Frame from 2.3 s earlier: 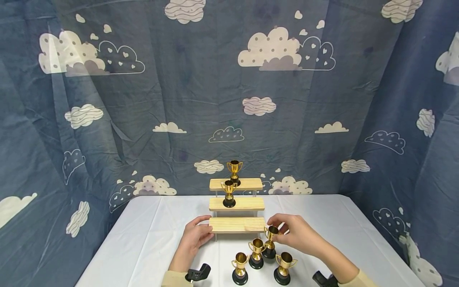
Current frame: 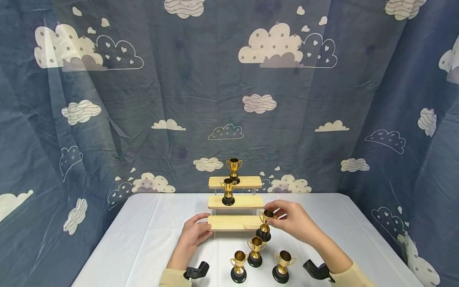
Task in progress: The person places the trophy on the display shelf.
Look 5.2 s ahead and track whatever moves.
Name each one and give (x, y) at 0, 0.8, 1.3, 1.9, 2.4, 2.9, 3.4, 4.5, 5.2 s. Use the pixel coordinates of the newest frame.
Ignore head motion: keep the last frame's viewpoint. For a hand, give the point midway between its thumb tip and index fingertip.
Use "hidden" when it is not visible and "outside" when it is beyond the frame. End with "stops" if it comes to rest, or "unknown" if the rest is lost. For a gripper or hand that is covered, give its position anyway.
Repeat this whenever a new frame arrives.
small gold trophy with black base: (265, 226) (261, 219) (261, 215) (258, 209) (255, 203) (252, 198) (250, 195) (246, 192) (246, 193)
right hand: (271, 214) (267, 208) (267, 204) (264, 197) (260, 192) (257, 187) (255, 184) stops

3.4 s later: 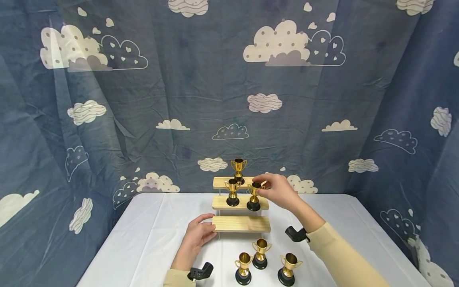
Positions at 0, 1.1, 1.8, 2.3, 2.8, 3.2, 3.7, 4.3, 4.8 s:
right hand: (260, 185) (256, 182) (258, 182) (264, 181) (267, 184) (271, 193) (276, 204) (283, 218) (284, 229)

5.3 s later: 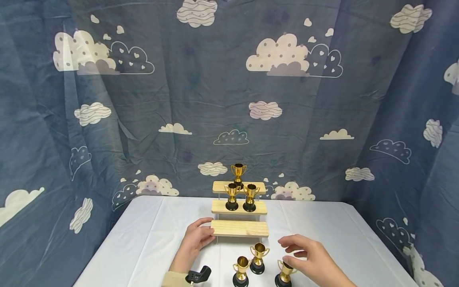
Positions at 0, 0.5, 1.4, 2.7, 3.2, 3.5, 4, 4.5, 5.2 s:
small gold trophy with black base: (285, 274) (285, 274) (285, 273) (291, 269) (291, 260) (290, 257) (286, 252) (279, 241) (270, 230)
right hand: (285, 248) (286, 260) (289, 261) (293, 257) (294, 249) (293, 245) (289, 239) (283, 230) (273, 219)

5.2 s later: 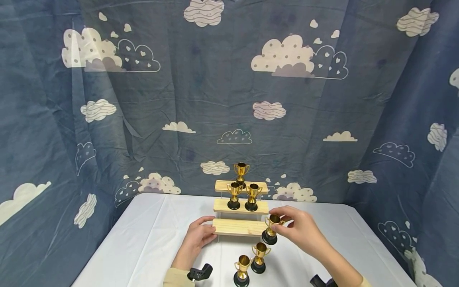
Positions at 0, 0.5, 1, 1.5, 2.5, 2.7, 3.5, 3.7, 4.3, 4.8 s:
small gold trophy with black base: (272, 230) (264, 226) (255, 221) (243, 217) (230, 209) (227, 210) (224, 217) stops
right hand: (275, 219) (268, 215) (259, 210) (248, 205) (234, 200) (231, 200) (227, 207) stops

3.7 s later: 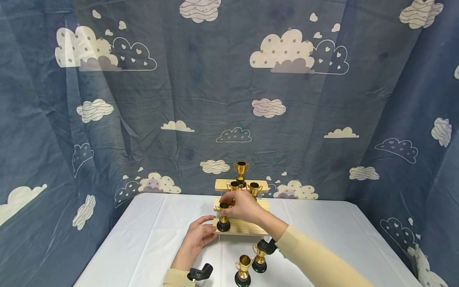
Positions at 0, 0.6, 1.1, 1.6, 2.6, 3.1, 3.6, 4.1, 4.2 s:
right hand: (227, 207) (227, 207) (227, 206) (229, 205) (245, 210) (257, 216) (262, 223) (262, 236) (262, 239)

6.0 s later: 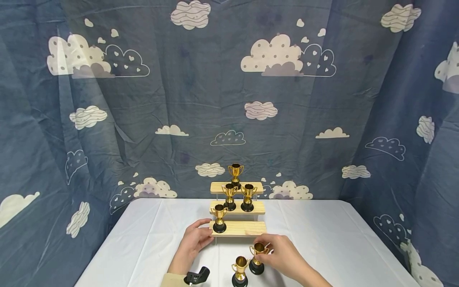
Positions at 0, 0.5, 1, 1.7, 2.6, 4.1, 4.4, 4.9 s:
small gold trophy with black base: (257, 258) (257, 257) (254, 253) (251, 246) (245, 234) (240, 217) stops
right hand: (259, 250) (259, 247) (258, 242) (254, 236) (249, 224) (244, 208) stops

